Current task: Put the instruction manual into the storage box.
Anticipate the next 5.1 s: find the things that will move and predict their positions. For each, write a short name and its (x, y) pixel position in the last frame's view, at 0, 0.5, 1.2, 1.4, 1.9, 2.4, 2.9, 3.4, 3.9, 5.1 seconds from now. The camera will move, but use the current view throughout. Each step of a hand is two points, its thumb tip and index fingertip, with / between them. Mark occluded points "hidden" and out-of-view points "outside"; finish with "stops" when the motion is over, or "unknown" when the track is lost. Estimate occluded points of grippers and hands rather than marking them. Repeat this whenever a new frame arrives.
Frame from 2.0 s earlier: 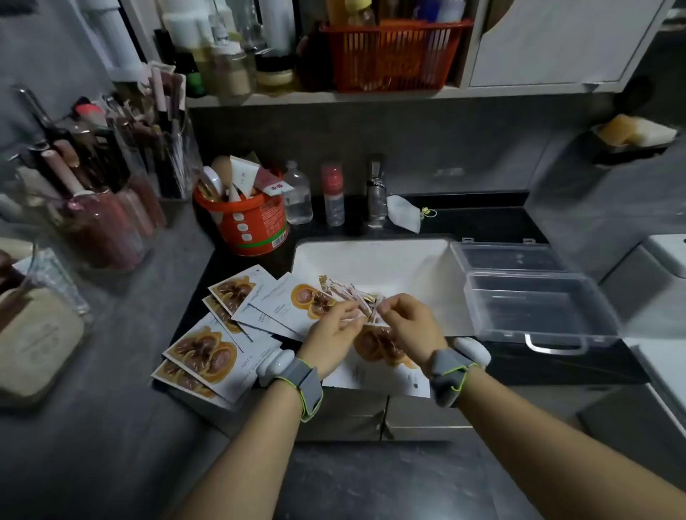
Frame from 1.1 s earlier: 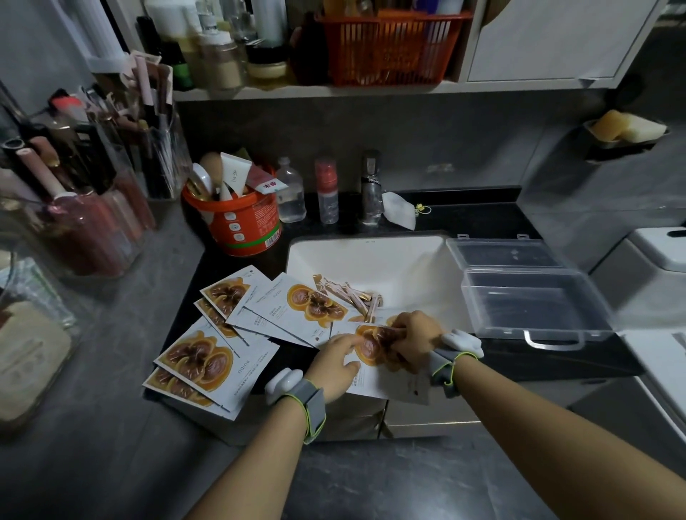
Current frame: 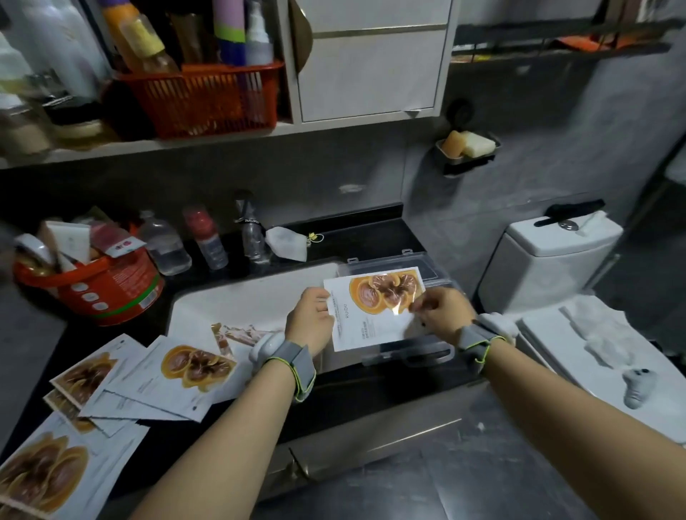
white packet with orange-brown picture: (375, 307) (393, 321) (398, 324) (398, 323) (387, 326) (387, 326) (387, 326) (387, 326) (387, 326) hidden
white packet with orange-brown picture: (177, 375) (177, 375) (177, 375) (177, 375) (177, 375) (177, 375) (178, 377) (174, 370) (225, 342) (396, 320)
left hand: (323, 317)/(329, 296) (357, 329)/(355, 311) (384, 333)/(380, 342) (391, 335)/(381, 353) (369, 321)/(376, 320) (253, 358)/(261, 352) (159, 397)/(160, 376) (143, 398)/(137, 370) (179, 353)/(156, 317) (357, 330)/(362, 309)
right hand: (424, 314)/(410, 311) (429, 326)/(422, 324) (429, 330)/(425, 327) (425, 330)/(418, 320) (388, 315)/(385, 318) (269, 353)/(264, 348) (212, 378)/(234, 345) (214, 361)/(211, 362) (259, 318)/(252, 315) (423, 314)/(420, 311)

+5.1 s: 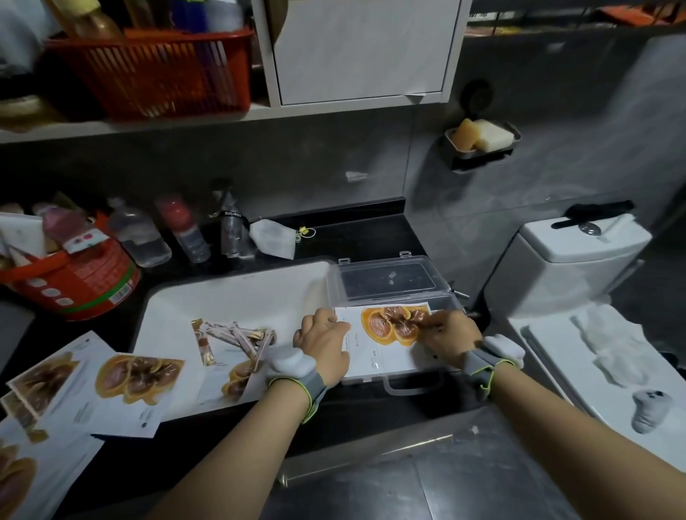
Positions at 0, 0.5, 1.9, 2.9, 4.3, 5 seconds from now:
white packet with orange-brown picture: (384, 338) (383, 342) (371, 345) (371, 345) hidden hidden
white packet with orange-brown picture: (123, 392) (123, 392) (98, 397) (168, 363) (386, 334) (386, 340)
left hand: (340, 345)/(348, 321) (351, 358)/(363, 335) (121, 420)/(124, 388) (150, 375)/(123, 337) (349, 346)/(351, 326) (368, 352)/(370, 327)
right hand: (416, 331)/(413, 326) (405, 349)/(389, 322) (165, 387)/(194, 358) (233, 348)/(221, 344) (417, 338)/(422, 328) (396, 342)/(393, 338)

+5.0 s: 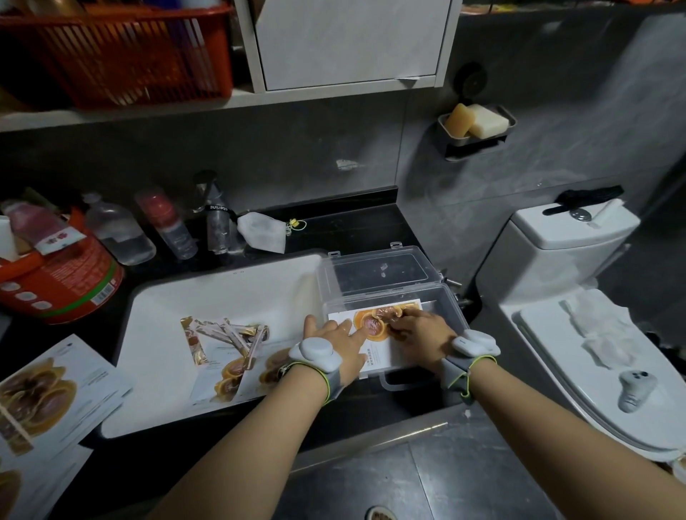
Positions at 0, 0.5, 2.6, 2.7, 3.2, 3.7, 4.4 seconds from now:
white packet with orange-brown picture: (382, 336) (382, 339) (357, 340) (357, 340) (357, 340) (357, 340) hidden
white packet with orange-brown picture: (268, 370) (268, 370) (264, 364) (264, 360) (266, 348) (289, 329) (381, 326)
left hand: (364, 349)/(365, 322) (369, 351)/(358, 304) (247, 382)/(256, 384) (247, 380)/(254, 388) (242, 340)/(237, 304) (247, 321)/(224, 276) (328, 331)/(342, 308)
right hand: (392, 337)/(388, 332) (389, 334)/(396, 327) (270, 368)/(263, 367) (266, 360)/(267, 355) (282, 319)/(265, 314) (319, 294)/(316, 277) (416, 308)/(432, 293)

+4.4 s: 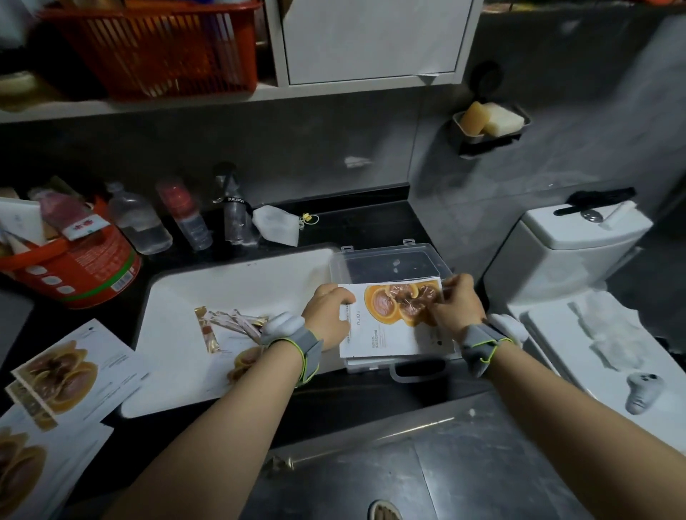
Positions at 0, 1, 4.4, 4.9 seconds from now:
white packet with orange-brown picture: (392, 317) (389, 327) (393, 331) (393, 331)
white packet with orange-brown picture: (238, 365) (238, 365) (241, 342) (257, 327)
left hand: (340, 320)/(354, 299) (381, 351)/(384, 315) (221, 374)/(234, 355) (231, 325)/(215, 303)
right hand: (427, 300)/(443, 286) (405, 327)/(395, 305) (256, 338)/(260, 339) (277, 311)/(257, 313)

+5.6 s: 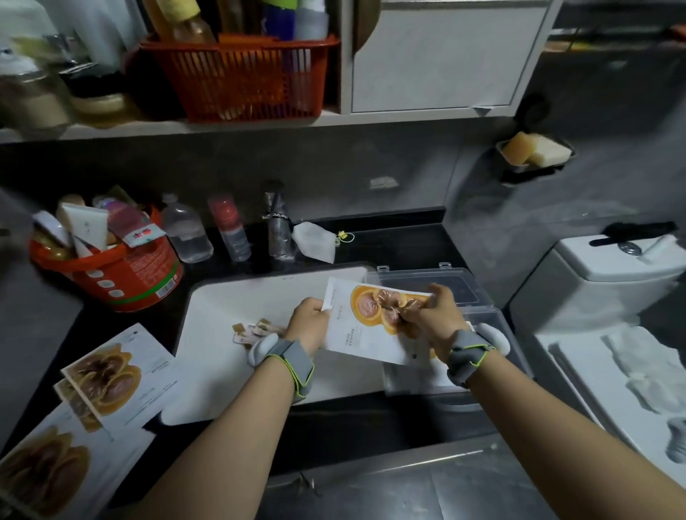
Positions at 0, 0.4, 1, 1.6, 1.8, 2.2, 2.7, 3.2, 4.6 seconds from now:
white packet with orange-brown picture: (375, 319) (435, 340) (437, 352) (432, 353) (417, 358) stops
pair of white packets with orange-brown pictures: (120, 377) (120, 377) (120, 377) (120, 377) (120, 377) (120, 377) (120, 377) (119, 384) (213, 323)
left hand: (332, 311)/(332, 315) (380, 334)/(381, 332) (412, 355)/(410, 337) (419, 362)/(416, 324) (388, 346)/(380, 307) (283, 366)/(271, 329) (166, 431)/(143, 395) (140, 463)/(131, 445) (187, 361)/(171, 346)
right hand: (400, 314)/(425, 291) (463, 336)/(474, 328) (462, 349)/(456, 335) (441, 350)/(437, 334) (402, 333)/(392, 319) (281, 356)/(273, 349) (172, 395)/(180, 369) (156, 383)/(182, 357) (240, 337)/(269, 291)

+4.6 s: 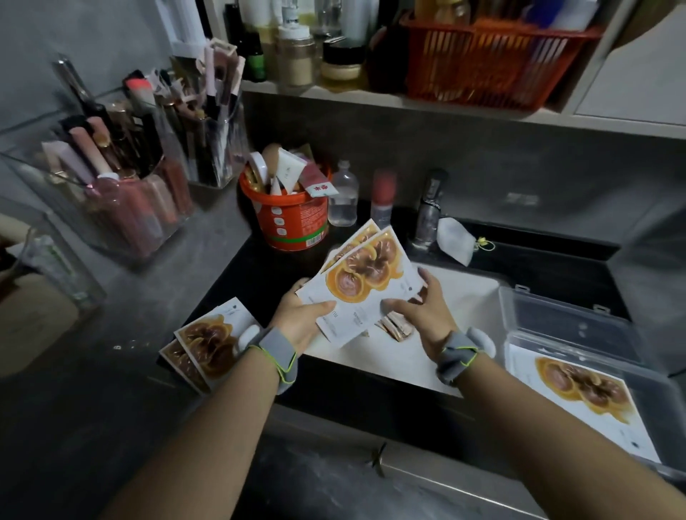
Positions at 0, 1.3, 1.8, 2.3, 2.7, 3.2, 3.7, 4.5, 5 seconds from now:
pair of white packets with orange-brown pictures: (362, 281) (391, 364) (475, 347) (576, 379) (572, 391) (572, 394) (548, 387) stops
left hand: (333, 305)/(327, 288) (345, 355)/(360, 333) (423, 328)/(419, 296) (510, 361)/(524, 343) (514, 375)/(524, 350) (551, 397)/(553, 374) (520, 376)/(517, 346) (309, 356)/(308, 326) (236, 381)/(229, 349)
right hand: (381, 302)/(411, 270) (425, 382)/(422, 358) (513, 357)/(539, 326) (612, 399)/(630, 400) (613, 406)/(610, 397) (582, 409)/(575, 392) (546, 378)/(538, 364) (320, 353)/(311, 339) (251, 380)/(242, 364)

